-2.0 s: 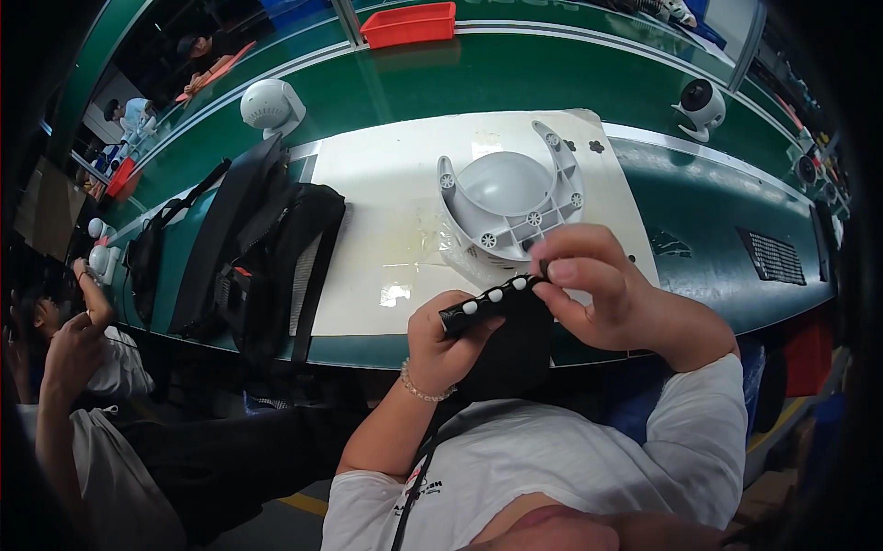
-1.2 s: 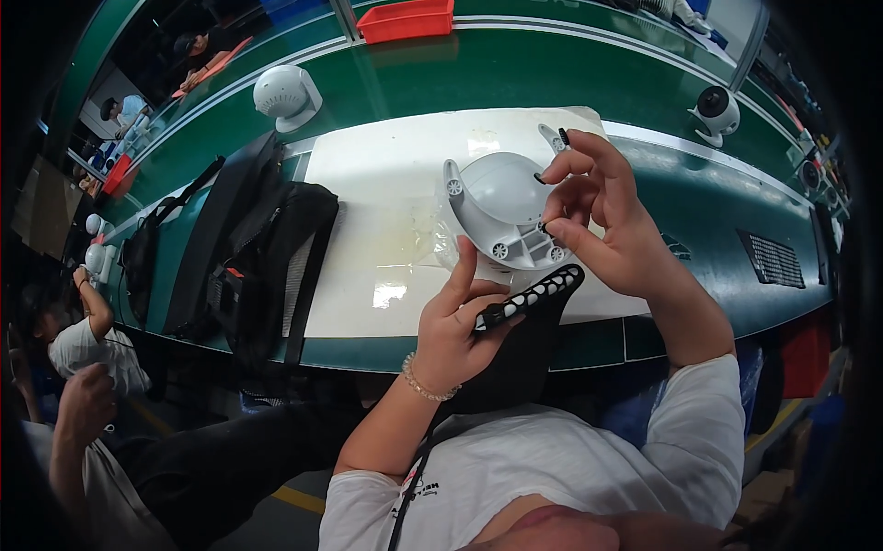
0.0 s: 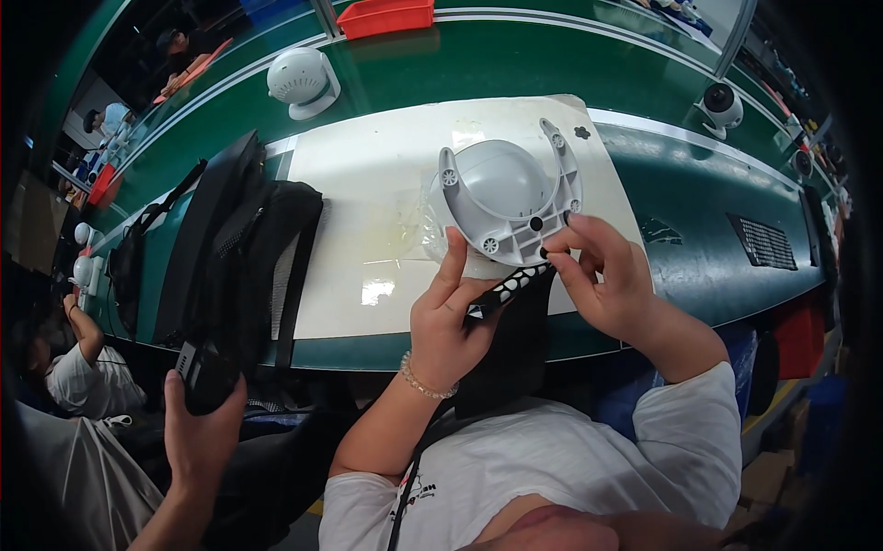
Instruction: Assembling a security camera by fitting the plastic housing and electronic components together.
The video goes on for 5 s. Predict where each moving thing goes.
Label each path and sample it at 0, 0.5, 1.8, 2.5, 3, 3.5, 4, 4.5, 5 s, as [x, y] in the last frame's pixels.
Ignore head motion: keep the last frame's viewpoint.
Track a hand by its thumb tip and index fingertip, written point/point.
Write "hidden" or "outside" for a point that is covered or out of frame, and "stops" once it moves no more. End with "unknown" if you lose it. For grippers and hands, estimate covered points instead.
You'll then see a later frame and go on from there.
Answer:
black sheet of adhesive foot pads: [510, 328] [510, 329] [509, 329] [501, 343] [490, 355] [486, 358] [498, 337] [509, 339] [510, 338]
left hand: [499, 300]/[489, 286] [501, 297]/[496, 279] [504, 303]/[491, 294] [501, 302]/[487, 295] [495, 307]/[491, 295] [485, 314]/[490, 293] [486, 314]/[490, 293] [506, 304]/[490, 296] [505, 303]/[493, 290]
right hand: [564, 255]/[562, 210] [584, 292]/[552, 266] [550, 298]/[548, 267] [520, 311]/[515, 305] [498, 338]/[516, 342] [496, 358]/[471, 372] [498, 379]/[485, 377] [508, 252]/[489, 190] [501, 237]/[470, 146]

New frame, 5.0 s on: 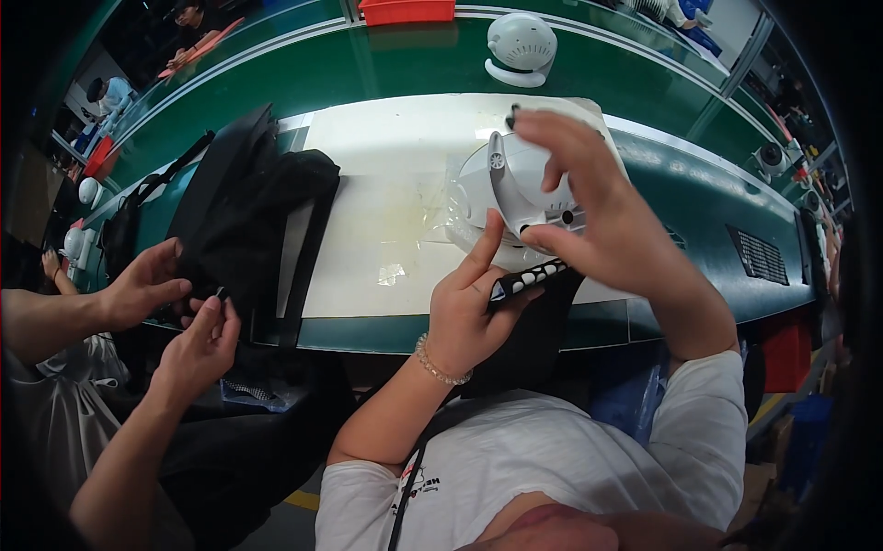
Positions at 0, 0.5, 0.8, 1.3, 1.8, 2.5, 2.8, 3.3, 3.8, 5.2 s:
white round camera with crescent base: [521, 185] [521, 185] [521, 185] [521, 185] [521, 185] [521, 185] [565, 129] [559, 29] [649, 60] [649, 60]
white round camera with crescent base: [520, 47] [520, 47] [520, 47] [520, 47] [520, 47] [520, 47] [520, 47] [520, 47] [667, 60] [545, 175]
left hand: [528, 291]/[518, 277] [531, 294]/[520, 279] [533, 295]/[516, 284] [529, 296]/[517, 281] [527, 293]/[507, 289] [524, 300]/[510, 295] [517, 313]/[499, 306] [512, 324]/[502, 308] [514, 315]/[508, 300] [501, 298]/[489, 293]
right hand: [539, 223]/[527, 130] [511, 167]/[507, 87] [511, 155]/[513, 85] [544, 189]/[528, 135] [608, 146]/[599, 146] [621, 145]/[598, 123] [581, 78]/[565, 90] [536, 86]/[537, 90] [633, 85]/[640, 83] [570, 276]/[568, 250]

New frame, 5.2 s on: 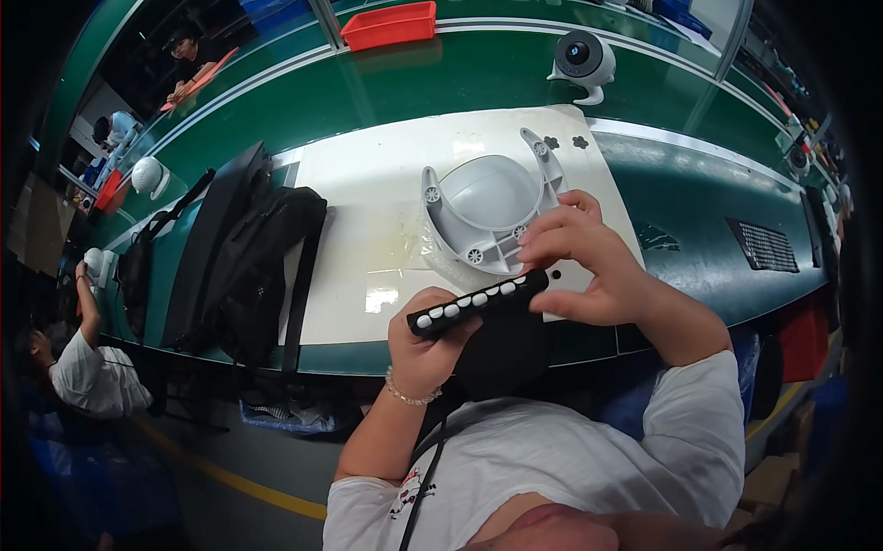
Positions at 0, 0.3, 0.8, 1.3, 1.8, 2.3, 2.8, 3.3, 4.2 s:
black sheet of adhesive foot pads: [494, 339] [491, 337] [492, 338] [493, 340] [513, 339] [512, 340] [509, 342] [510, 337] [504, 335]
left hand: [477, 320]/[463, 316] [478, 321]/[465, 316] [479, 321]/[463, 313] [489, 324]/[475, 315] [502, 310]/[497, 292] [496, 305]/[494, 293] [497, 305]/[493, 295] [500, 305]/[492, 296] [497, 320]/[489, 301]
right hand: [536, 296]/[530, 272] [545, 284]/[547, 274] [536, 303]/[543, 307] [539, 313]/[536, 318] [536, 240]/[532, 169] [565, 264]/[588, 209] [564, 275]/[555, 239] [575, 215]/[572, 206] [543, 311]/[545, 271]

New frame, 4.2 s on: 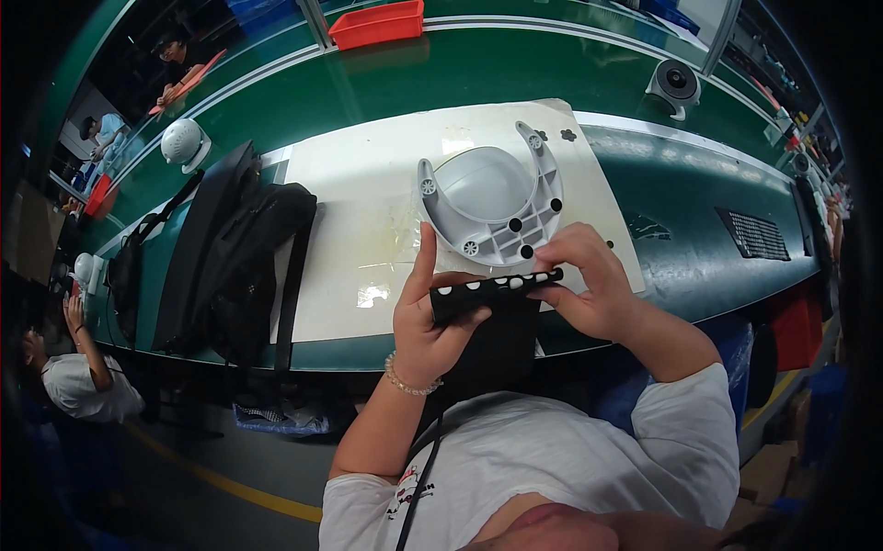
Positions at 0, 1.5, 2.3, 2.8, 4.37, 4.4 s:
right hand: [535, 300]/[536, 260] [527, 288]/[543, 273] [511, 327]/[507, 333] [489, 257]/[475, 185] [549, 135]/[544, 128] [550, 135]/[545, 131]

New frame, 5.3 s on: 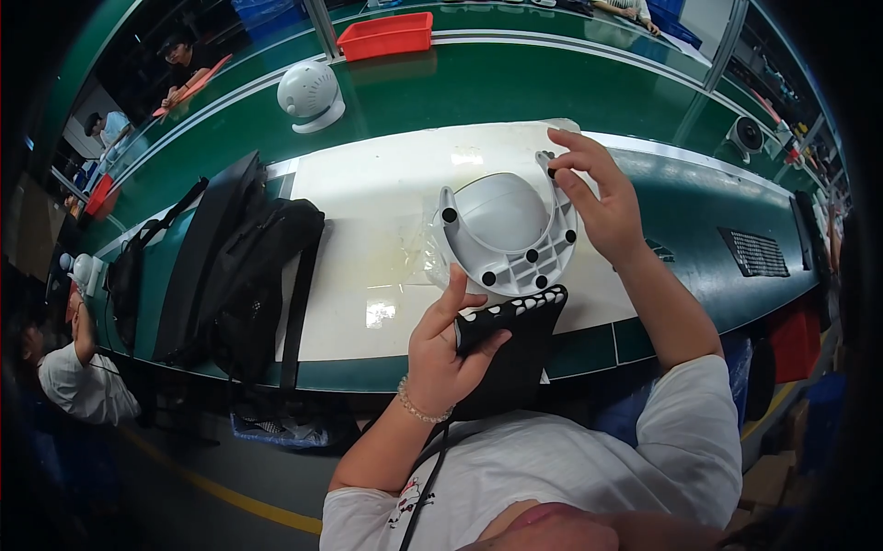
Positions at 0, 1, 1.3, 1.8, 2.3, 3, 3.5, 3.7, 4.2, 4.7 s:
black sheet of adhesive foot pads: [510, 347] [423, 336] [394, 338] [395, 341] [393, 350] [487, 349] [490, 361] [490, 366] [490, 371] [503, 358]
white round camera with crescent base: [502, 222] [561, 75] [515, 69] [563, 72] stops
white round camera with crescent base: [309, 94] [309, 94] [309, 94] [309, 94] [411, 106] [502, 222] stops
left hand: [501, 336]/[489, 320] [406, 325]/[377, 285] [379, 330]/[336, 282] [384, 338]/[362, 304] [383, 334]/[368, 307] [471, 339]/[454, 319] [493, 340]/[485, 324] [492, 344]/[485, 329] [496, 350]/[485, 333] [496, 337]/[480, 322]
right hand: [566, 174]/[553, 168] [528, 90]/[530, 86] [502, 115]/[508, 116] [355, 138]/[366, 113] [473, 63]/[472, 76] [559, 201]/[563, 165] [513, 336]/[514, 326] [513, 346]/[509, 335] [505, 350]/[496, 340] [551, 259]/[576, 185]

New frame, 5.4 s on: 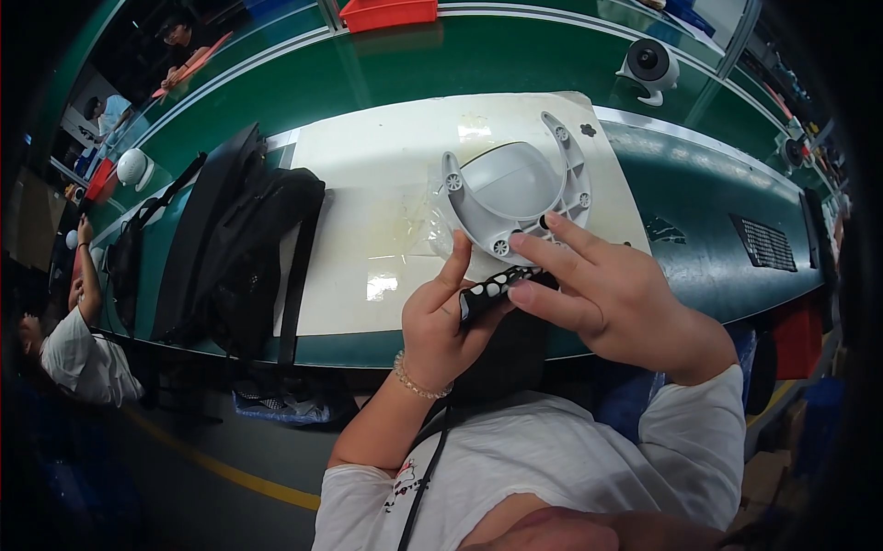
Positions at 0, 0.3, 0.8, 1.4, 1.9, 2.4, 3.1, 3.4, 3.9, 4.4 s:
black sheet of adhesive foot pads: [508, 333] [512, 327] [510, 329] [513, 326] [511, 327] [505, 336] [509, 339] [509, 339] [494, 363] [490, 359]
left hand: [504, 301]/[485, 286] [506, 300]/[487, 281] [503, 298]/[490, 282] [500, 300]/[482, 288] [501, 299]/[487, 284] [499, 329]/[479, 303] [499, 328]/[494, 307] [498, 327]/[492, 306] [490, 327]/[482, 314] [499, 329]/[489, 314]
right hand: [557, 284]/[511, 271] [582, 260]/[611, 188] [572, 261]/[581, 219] [602, 213]/[609, 190] [592, 217]/[594, 199] [541, 321]/[556, 282] [555, 304]/[566, 301] [556, 304]/[562, 297] [503, 345]/[483, 336] [507, 338]/[521, 342]

